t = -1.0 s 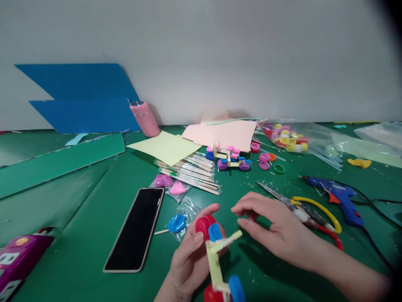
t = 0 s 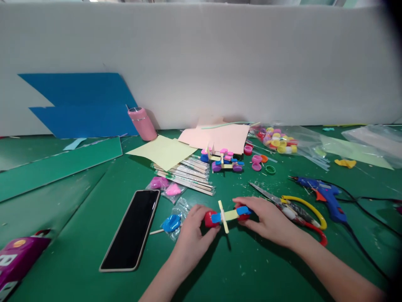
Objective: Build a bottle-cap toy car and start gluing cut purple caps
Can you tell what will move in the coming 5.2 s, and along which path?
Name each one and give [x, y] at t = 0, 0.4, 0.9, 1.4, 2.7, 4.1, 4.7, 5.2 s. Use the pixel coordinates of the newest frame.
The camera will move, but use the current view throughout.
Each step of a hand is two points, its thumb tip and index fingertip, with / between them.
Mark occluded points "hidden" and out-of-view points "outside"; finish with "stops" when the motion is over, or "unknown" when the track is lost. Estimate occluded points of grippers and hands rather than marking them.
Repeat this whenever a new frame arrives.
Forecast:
left hand: [215, 227]/[218, 218] [217, 226]/[218, 210] [215, 223]/[217, 214] [215, 222]/[218, 215] [213, 212]/[218, 217] [196, 234]/[192, 215] [192, 250]/[197, 250] [195, 250]/[200, 251]
right hand: [243, 222]/[233, 203] [242, 220]/[232, 195] [243, 215]/[237, 191] [243, 216]/[237, 191] [242, 217]/[236, 192] [278, 220]/[272, 218] [286, 221]/[277, 224] [242, 221]/[242, 192]

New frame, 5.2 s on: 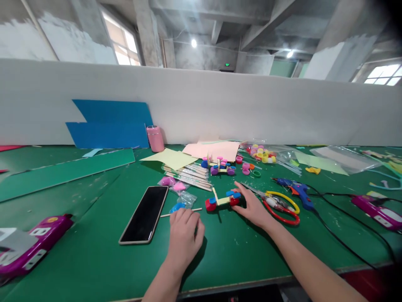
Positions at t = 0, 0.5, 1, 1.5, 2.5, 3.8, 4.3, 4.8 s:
toy car with red bottle-cap wheels: [223, 201] [222, 197] [222, 197] [222, 197] [228, 173] [223, 169] stops
scissors with red and yellow handles: [270, 200] [270, 200] [270, 200] [270, 200] [270, 200] [270, 200] [275, 198] [280, 197]
left hand: [199, 219]/[203, 222] [199, 221]/[203, 224] [243, 225]/[247, 210] [235, 233]/[239, 237] unknown
right hand: [235, 206]/[234, 183] [237, 206]/[237, 183] [278, 216]/[271, 226] [243, 202]/[239, 182] [235, 180]/[234, 174] [250, 179]/[250, 170] [272, 207]/[270, 194] [280, 204]/[279, 191]

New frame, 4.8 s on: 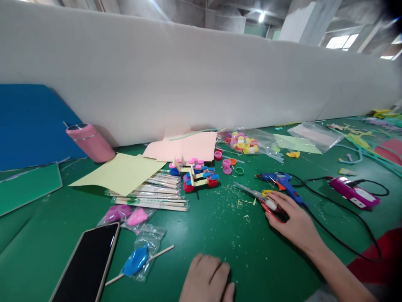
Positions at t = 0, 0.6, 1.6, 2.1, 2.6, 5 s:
scissors with red and yellow handles: [269, 203] [278, 199] [267, 203] [273, 195] [280, 191] [272, 184]
left hand: [227, 279]/[231, 269] [278, 242]/[258, 208] [212, 180]/[218, 183] [237, 194]/[232, 181] [287, 255]/[277, 222] unknown
right hand: [270, 212]/[268, 195] [277, 207]/[276, 194] [270, 213]/[267, 198] [277, 202]/[274, 191] [284, 196]/[280, 184] [274, 194]/[270, 182]

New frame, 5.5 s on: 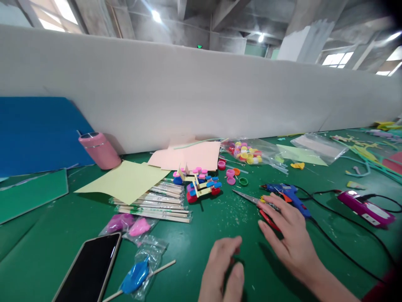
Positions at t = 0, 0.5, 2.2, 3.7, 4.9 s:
scissors with red and yellow handles: [266, 209] [267, 210] [267, 210] [265, 206] [268, 228]
purple bottle cap: [231, 173] [231, 173] [233, 164] [192, 246] [204, 246]
left hand: [230, 250]/[236, 232] outside/[269, 262] unknown
right hand: [262, 227]/[256, 209] [228, 233]/[218, 222] [229, 164]/[229, 161] [257, 209]/[253, 204] [269, 247]/[268, 222]

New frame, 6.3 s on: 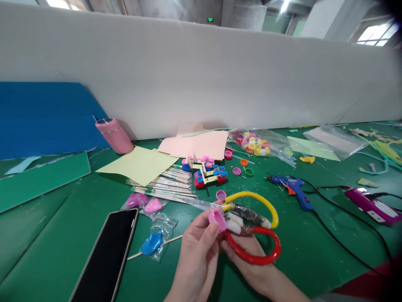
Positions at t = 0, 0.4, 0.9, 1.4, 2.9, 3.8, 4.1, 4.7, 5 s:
scissors with red and yellow handles: [231, 216] [219, 218] [215, 228] [228, 241] [245, 251] [250, 259] [250, 255] [255, 259] [253, 259]
purple bottle cap: [217, 221] [202, 216] [199, 226] [218, 239] [206, 228] [208, 228] [210, 229] [207, 230] [206, 230]
left hand: [221, 220]/[223, 209] [202, 212]/[206, 202] [201, 222]/[204, 214] [222, 241]/[220, 230] [211, 236]/[206, 221] [215, 237]/[210, 219] [215, 235]/[211, 220] [213, 236]/[207, 221] [211, 237]/[206, 222]
right hand: [221, 247]/[211, 230] [257, 223]/[256, 243] unknown

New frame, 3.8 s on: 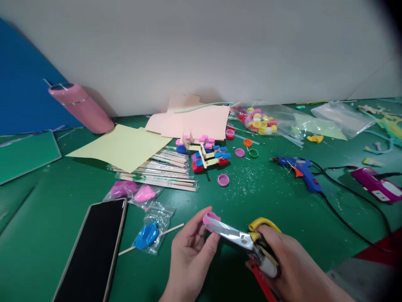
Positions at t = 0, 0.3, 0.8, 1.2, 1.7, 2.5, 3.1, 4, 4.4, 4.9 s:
right hand: [259, 263]/[256, 253] [253, 263]/[260, 259] [263, 267]/[266, 252] [255, 267]/[260, 250] [250, 269]/[257, 268] [253, 261]/[258, 259] [254, 259]/[256, 239] [259, 267]/[259, 255] [255, 264]/[256, 243] [260, 263]/[265, 254]

